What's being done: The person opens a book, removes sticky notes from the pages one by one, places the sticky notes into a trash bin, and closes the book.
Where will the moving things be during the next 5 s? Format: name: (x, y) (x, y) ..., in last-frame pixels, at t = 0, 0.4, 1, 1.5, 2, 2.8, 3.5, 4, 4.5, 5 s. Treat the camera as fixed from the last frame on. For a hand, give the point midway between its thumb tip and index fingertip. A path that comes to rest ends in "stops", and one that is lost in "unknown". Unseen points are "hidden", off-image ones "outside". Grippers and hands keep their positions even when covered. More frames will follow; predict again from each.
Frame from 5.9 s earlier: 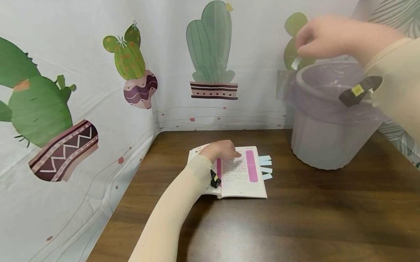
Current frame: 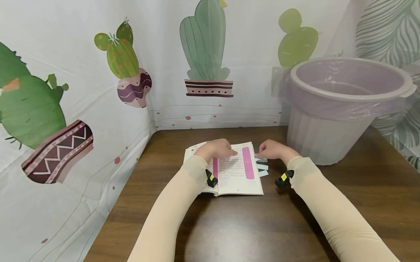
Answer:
left hand: (229, 152) (230, 152) (229, 152) (229, 152) (229, 155) (229, 156) (229, 154) (223, 158) (208, 164) (190, 176)
right hand: (255, 156) (255, 159) (254, 160) (254, 162) (252, 159) (250, 166) (240, 164) (240, 164) (241, 165) (238, 157)

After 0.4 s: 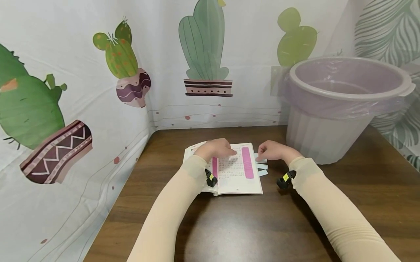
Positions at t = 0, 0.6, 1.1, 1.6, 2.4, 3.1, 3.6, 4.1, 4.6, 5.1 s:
left hand: (229, 152) (229, 152) (229, 151) (229, 154) (229, 156) (228, 154) (223, 158) (207, 164) (190, 176) (184, 181)
right hand: (254, 159) (253, 160) (253, 161) (251, 159) (250, 165) (240, 163) (239, 164) (240, 164) (237, 156) (228, 146)

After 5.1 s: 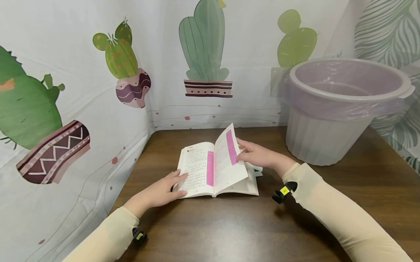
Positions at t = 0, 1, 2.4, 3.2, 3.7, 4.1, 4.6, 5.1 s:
left hand: (184, 182) (181, 184) (182, 185) (179, 185) (182, 187) (188, 177) (209, 167) (224, 162)
right hand: (228, 147) (196, 141) (176, 163) (190, 183) (197, 197) (211, 199) (227, 200) (236, 205)

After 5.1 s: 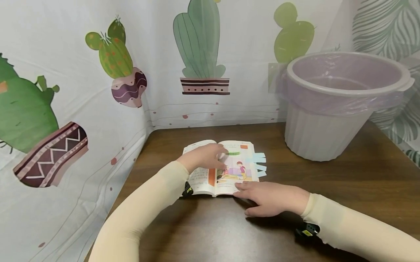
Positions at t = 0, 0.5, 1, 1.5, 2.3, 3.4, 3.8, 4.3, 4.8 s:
light blue sticky note: (257, 155) (257, 155) (255, 156) (254, 156) (251, 156) (245, 157) (242, 160) (241, 158) (251, 155)
right hand: (235, 203) (240, 206) (242, 160) (244, 154) (246, 155) (242, 154) (241, 154) (240, 154) (249, 152)

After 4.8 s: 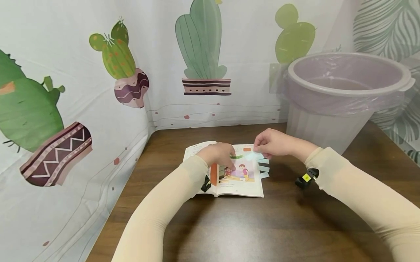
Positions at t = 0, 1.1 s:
light blue sticky note: (253, 156) (270, 83)
right hand: (250, 152) (267, 78)

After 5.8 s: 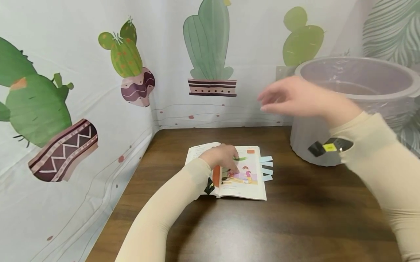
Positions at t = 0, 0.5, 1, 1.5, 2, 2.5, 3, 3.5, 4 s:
left hand: (234, 165) (234, 164) (234, 164) (234, 164) (234, 165) (234, 163) (228, 168) (211, 173) (195, 181)
right hand: (255, 107) (254, 151) (257, 158) (257, 157) (256, 159) stops

